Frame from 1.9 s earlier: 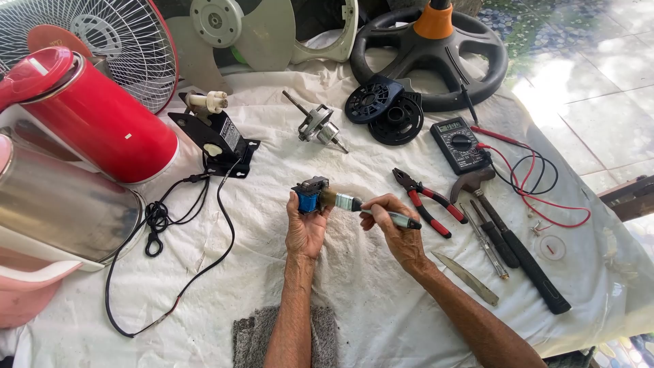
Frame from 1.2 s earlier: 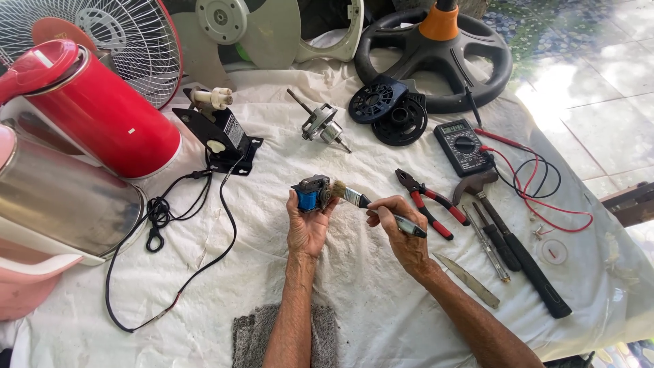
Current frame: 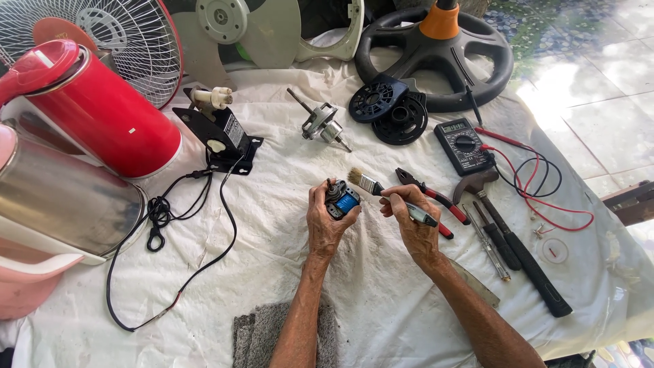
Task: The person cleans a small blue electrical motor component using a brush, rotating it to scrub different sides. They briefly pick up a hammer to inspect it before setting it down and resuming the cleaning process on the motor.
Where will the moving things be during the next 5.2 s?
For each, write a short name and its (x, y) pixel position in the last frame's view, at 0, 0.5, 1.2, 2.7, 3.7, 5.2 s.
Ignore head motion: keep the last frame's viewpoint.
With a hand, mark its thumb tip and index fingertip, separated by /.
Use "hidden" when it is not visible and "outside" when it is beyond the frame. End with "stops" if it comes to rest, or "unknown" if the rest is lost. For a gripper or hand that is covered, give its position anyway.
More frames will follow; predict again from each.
small motor with blue coil: (341, 200) (346, 203) (343, 204) (342, 206) (355, 205) (361, 207)
small paintbrush: (391, 197) (393, 195) (390, 194) (377, 202) (390, 194) (377, 198)
left hand: (360, 206)/(334, 178) (364, 218)/(333, 175) (348, 202)/(335, 178) (360, 219)/(336, 188) (357, 223)/(349, 185) (358, 219)/(359, 185)
right hand: (393, 194)/(384, 194) (385, 194)/(383, 190) (383, 193)/(381, 192) (382, 209)/(367, 203) (381, 200)/(377, 192) (375, 207)/(367, 195)

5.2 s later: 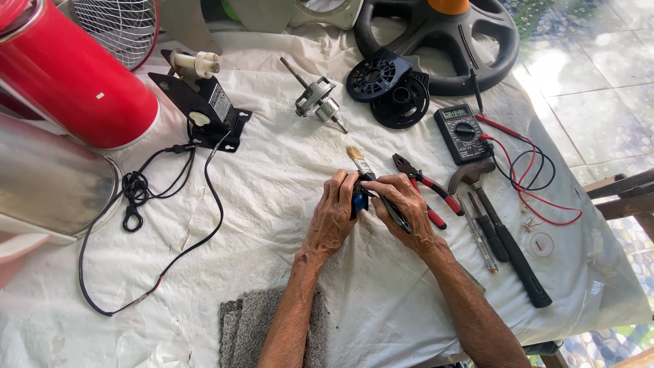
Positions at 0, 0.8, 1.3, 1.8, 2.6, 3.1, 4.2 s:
small paintbrush: (376, 187) (380, 186) (386, 183) (387, 182) (417, 175) (422, 180) (417, 176)
left hand: (353, 207)/(358, 172) (358, 213)/(357, 168) (363, 213)/(360, 170) (364, 215)/(362, 169) (364, 211)/(349, 166) (364, 210)/(341, 166) (365, 209)/(342, 166)
right hand: (373, 197)/(366, 184) (378, 193)/(368, 182) (381, 188)/(374, 180) (383, 188)/(376, 181) (430, 166)/(409, 168) (423, 167)/(408, 176) (409, 165)/(409, 172)

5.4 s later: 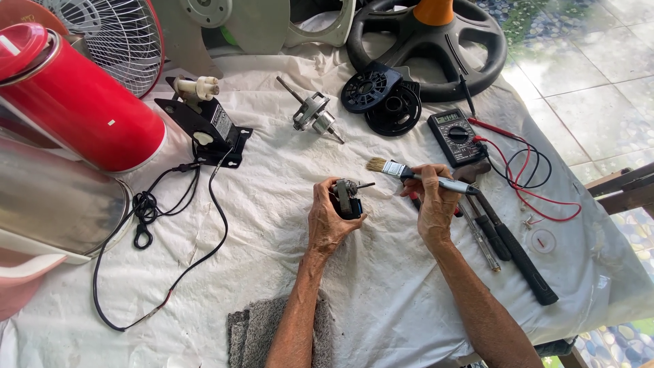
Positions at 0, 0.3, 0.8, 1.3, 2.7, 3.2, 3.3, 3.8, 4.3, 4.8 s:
small paintbrush: (421, 177) (391, 192) (398, 189) (398, 191) (411, 179) (381, 187) (381, 186) (384, 194) stops
left hand: (366, 218)/(338, 180) (369, 212)/(334, 177) (371, 213)/(333, 177) (371, 215)/(335, 178) (369, 215)/(339, 175) (370, 213)/(344, 174) (370, 214)/(344, 173) (359, 212)/(343, 176) (351, 218)/(361, 185) (366, 219)/(352, 188)
right hand: (428, 165)/(415, 170) (385, 184)/(378, 189) (397, 179)/(389, 186) (392, 181)/(385, 184) (401, 174)/(398, 174) (372, 191)/(370, 178) (373, 190)/(370, 179) (371, 195)/(373, 192) (375, 192)/(372, 184) (375, 196)/(371, 194)

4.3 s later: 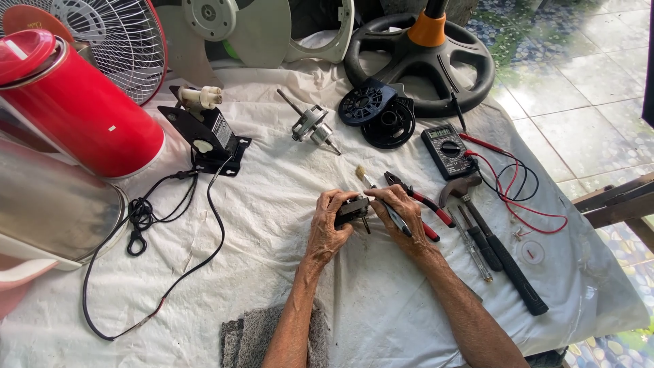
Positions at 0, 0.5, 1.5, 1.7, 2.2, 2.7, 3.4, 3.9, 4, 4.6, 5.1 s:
small motor with blue coil: (352, 211) (349, 215) (349, 217) (351, 215) (352, 216) (334, 201) (337, 199) (332, 199) (333, 200) (346, 204) (345, 206)
small paintbrush: (383, 201) (382, 205) (382, 205) (383, 205) (385, 204) (386, 203) (391, 198) (375, 212) (381, 211) (392, 201) (391, 200)
left hand: (347, 225)/(357, 193) (362, 227)/(348, 196) (361, 225)/(343, 209) (363, 228)/(344, 208) (365, 232)/(349, 207) (349, 211)/(327, 191) (353, 211)/(330, 188) (352, 211)/(324, 188) (353, 212)/(323, 190) (360, 217)/(338, 198) (361, 218)/(340, 198)
right hand: (371, 200)/(368, 192) (371, 204)/(367, 201) (371, 203)/(367, 200) (372, 203)/(368, 200) (375, 201)/(370, 199) (376, 199)/(371, 197) (384, 193)/(378, 186) (370, 209)/(364, 200) (374, 207)/(367, 199) (382, 196)/(379, 193) (381, 196)/(378, 194)

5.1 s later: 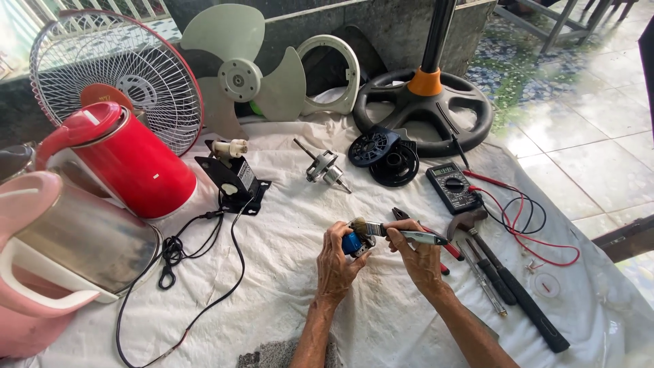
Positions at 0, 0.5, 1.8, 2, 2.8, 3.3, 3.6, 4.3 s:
small motor with blue coil: (357, 239) (349, 236) (347, 232) (346, 233) (348, 232) (341, 229) stops
small paintbrush: (399, 232) (406, 217) (410, 223) (413, 220) (408, 221) (404, 230) (411, 224) (377, 252)
left hand: (372, 251)/(351, 232) (366, 245)/(339, 228) (361, 245)/(335, 223) (358, 248)/(335, 223) (360, 248)/(338, 223) (355, 243)/(330, 222) stops
right hand: (389, 229)/(386, 227) (404, 213)/(394, 210) (405, 214)/(396, 215) (408, 213)/(400, 211) (403, 214)/(396, 210) (399, 223)/(392, 225) (405, 217)/(397, 219) (366, 252)/(361, 250)

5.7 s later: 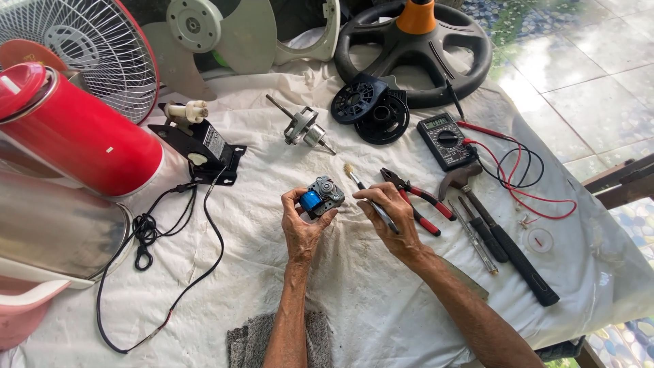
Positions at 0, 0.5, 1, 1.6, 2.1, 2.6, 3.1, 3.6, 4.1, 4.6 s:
small motor with blue coil: (321, 197) (331, 200) (331, 201) (306, 198) (311, 199) (311, 199) (311, 199) (306, 196) (319, 198) (329, 208)
small paintbrush: (371, 198) (364, 200) (364, 202) (377, 199) (369, 201) (376, 198) (378, 197) (365, 208) (359, 221) (367, 204)
left hand: (340, 209)/(305, 192) (352, 212)/(317, 195) (350, 210)/(316, 193) (289, 196)/(295, 193) (296, 194)/(303, 192) (295, 195)/(303, 192) (295, 194)/(303, 193) (284, 194)/(297, 186) (299, 199)/(309, 189) (324, 207)/(322, 185)
right hand: (360, 201)/(356, 194) (349, 205)/(354, 195) (350, 203)/(352, 196) (371, 192)/(363, 190) (368, 190)/(360, 192) (373, 186)/(363, 191) (367, 191)/(362, 193) (349, 208)/(349, 205) (340, 219)/(339, 215) (357, 199)/(357, 198)

